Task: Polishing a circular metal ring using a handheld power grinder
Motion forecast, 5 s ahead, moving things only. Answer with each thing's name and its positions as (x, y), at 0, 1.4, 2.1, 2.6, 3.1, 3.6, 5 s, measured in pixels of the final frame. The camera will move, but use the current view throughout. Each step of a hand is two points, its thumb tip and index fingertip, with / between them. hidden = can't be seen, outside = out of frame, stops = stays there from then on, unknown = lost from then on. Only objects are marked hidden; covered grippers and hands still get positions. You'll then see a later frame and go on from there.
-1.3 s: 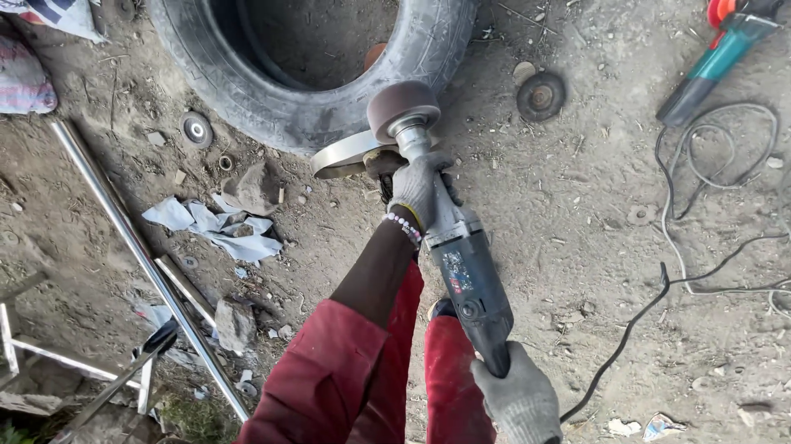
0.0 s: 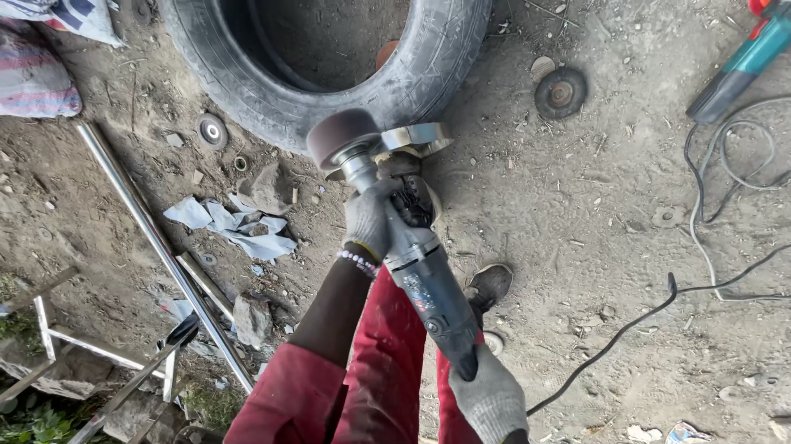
grey power grinder with sanding drum: (408, 250) (456, 251) (449, 250) (394, 254) (437, 253) (405, 243) (413, 254)
left hand: (401, 183)/(395, 187) (445, 188)/(435, 194) (433, 187)/(422, 190) (372, 197)/(364, 201) (422, 186)/(410, 192) (389, 177)/(384, 181) (394, 193)/(381, 195)
right hand: (452, 368)/(466, 363) (492, 364)/(507, 361) (486, 360)/(498, 353) (455, 356)/(464, 348) (485, 377)/(497, 375) (458, 372)/(470, 366) (464, 372)/(479, 369)

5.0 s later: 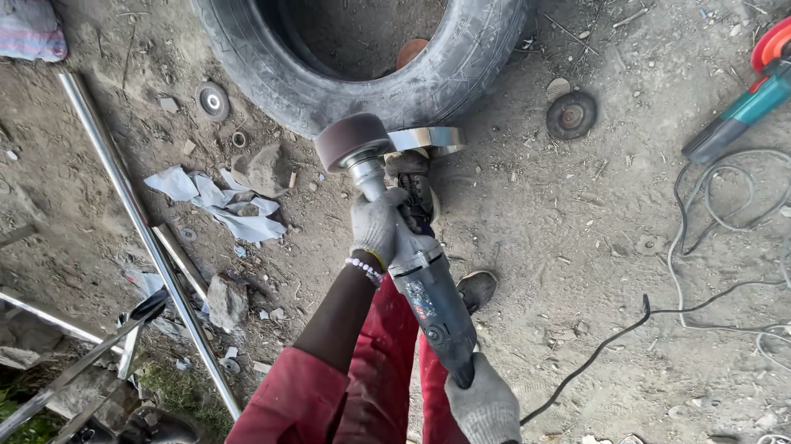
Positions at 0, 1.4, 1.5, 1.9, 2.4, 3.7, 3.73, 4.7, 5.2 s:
grey power grinder with sanding drum: (414, 254) (402, 261) (413, 258) (379, 248) (479, 246) (404, 295) (405, 297) (429, 269) (469, 241)
shiny metal ring: (405, 141) (405, 141) (405, 141) (405, 141) (405, 141) (388, 146) (391, 146) stops
left hand: (405, 192)/(390, 191) (391, 201)/(380, 201) (400, 197)/(391, 196) (365, 191)/(354, 196) (482, 181)/(474, 181) (365, 253)/(368, 263) (367, 255)/(368, 264) (393, 227)/(398, 222) (473, 170)/(461, 177)
right hand: (450, 374)/(464, 373) (444, 380)/(456, 376) (450, 381)/(462, 378) (432, 363)/(441, 352) (481, 375)/(486, 373) (412, 153)/(404, 126) (411, 151)/(407, 133) (512, 366)/(515, 341) (478, 370)/(494, 379)

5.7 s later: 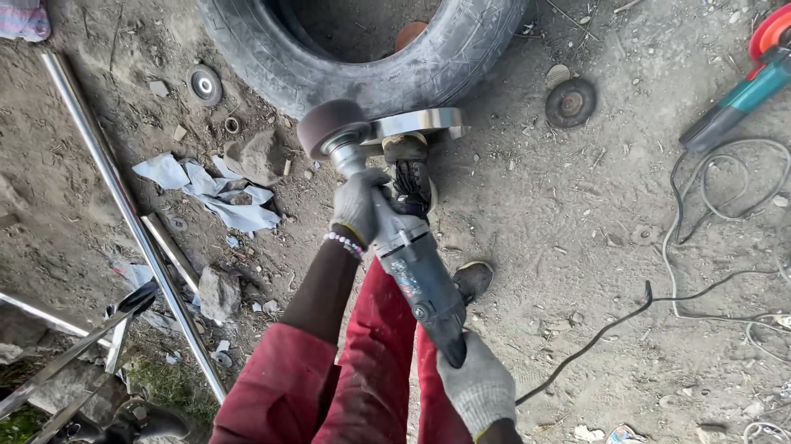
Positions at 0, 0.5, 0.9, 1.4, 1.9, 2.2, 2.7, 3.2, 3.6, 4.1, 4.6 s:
grey power grinder with sanding drum: (399, 237) (457, 236) (426, 243) (468, 235) (394, 244) (412, 247) (460, 226) (460, 229) (475, 239) (386, 240) (413, 249)
left hand: (389, 176)/(383, 179) (458, 168)/(447, 171) (423, 178)/(412, 181) (472, 168)/(463, 171) (382, 187)/(375, 190) (403, 187)/(390, 187) (460, 159)/(450, 166) (460, 160)/(449, 166) (481, 174)/(470, 174) (368, 185)/(359, 188) (395, 191)/(383, 192)
right hand: (440, 353)/(454, 351) (472, 358)/(489, 362) (451, 359)/(465, 359) (473, 354)/(488, 359) (441, 354)/(455, 351) (452, 359)/(466, 359) (484, 365)/(499, 373) (483, 365)/(499, 371) (481, 362)/(496, 367) (431, 351)/(442, 348) (453, 362)/(465, 360)

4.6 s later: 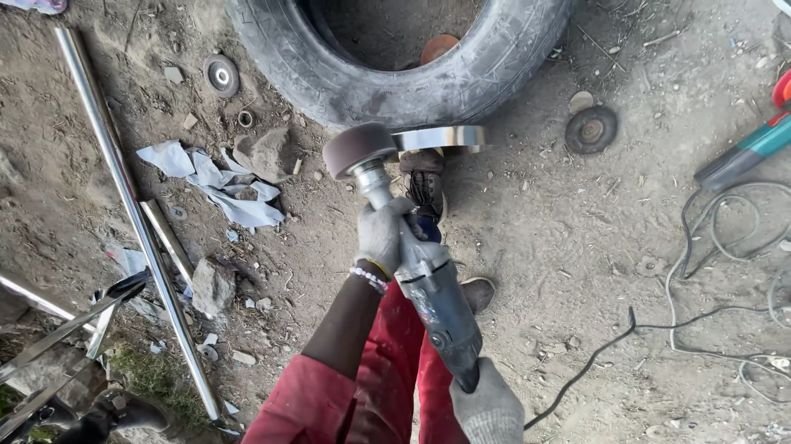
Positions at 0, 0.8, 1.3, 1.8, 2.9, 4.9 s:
grey power grinder with sanding drum: (423, 263) (440, 258) (417, 254) (474, 253) (477, 259) (429, 280)
left hand: (411, 203)/(398, 203) (434, 196)/(422, 194) (410, 193)/(395, 190) (479, 187)/(469, 186) (483, 192)/(469, 188) (406, 228)/(396, 230)
right hand: (453, 380)/(464, 378) (461, 379)/(476, 382) (446, 376)/(462, 378) (478, 381)/(493, 386) (479, 381)/(493, 385) (509, 389)/(517, 351)

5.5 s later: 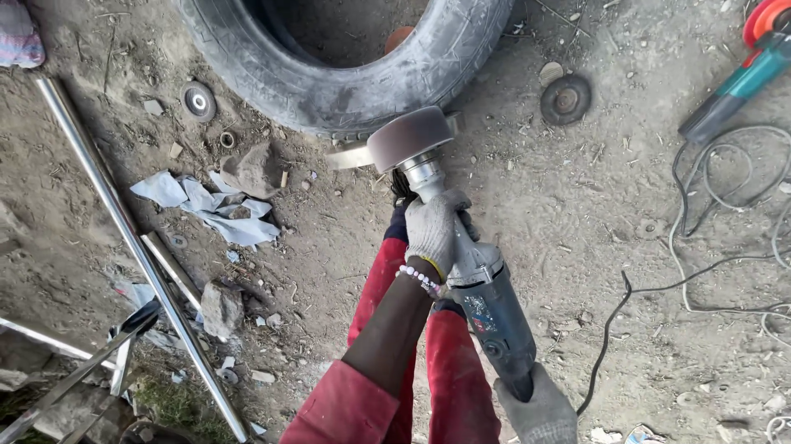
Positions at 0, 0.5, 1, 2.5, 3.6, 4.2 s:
grey power grinder with sanding drum: (472, 266) (461, 307) (477, 267) (436, 258) (432, 259) (458, 260)
left hand: (465, 203)/(459, 212) (442, 247)/(432, 253) (475, 200)/(468, 208) (432, 195)/(421, 194) (427, 198)/(414, 198) (444, 201)/(436, 199)
right hand: (496, 385)/(514, 379) (514, 415)/(537, 414) (497, 388)/(511, 386) unknown

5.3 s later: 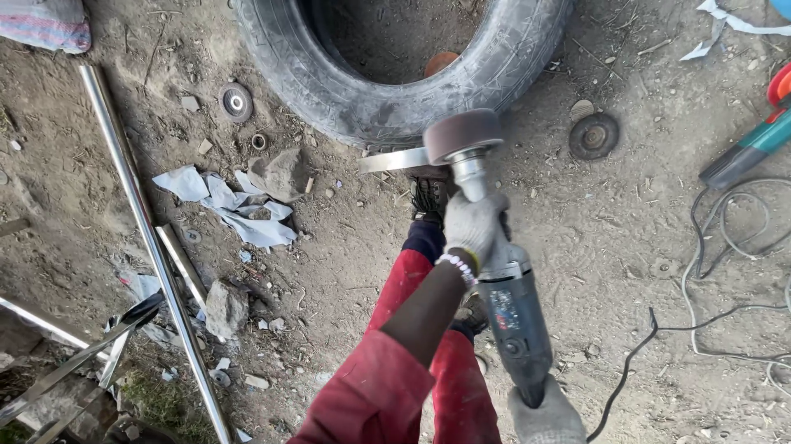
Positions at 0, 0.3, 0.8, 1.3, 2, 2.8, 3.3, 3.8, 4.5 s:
grey power grinder with sanding drum: (503, 266) (425, 260) (449, 269) (419, 258) (414, 259) (499, 269) (480, 262) (426, 257) (410, 273)
left hand: (505, 200)/(496, 202) (415, 204)/(401, 204) (432, 207)/(420, 208) (401, 205)/(390, 204) (396, 209)/(392, 211) (501, 206)/(490, 200) (479, 200)/(469, 196) (414, 200)/(399, 200) (370, 228)/(365, 233)
right hand: (512, 390)/(527, 386) (466, 376)/(475, 371) (487, 381)/(499, 377) (471, 367)/(479, 363) (467, 366)/(473, 361) (515, 391)/(526, 388) (498, 384)/(506, 379) (474, 369)/(483, 366) (437, 161)/(421, 123)

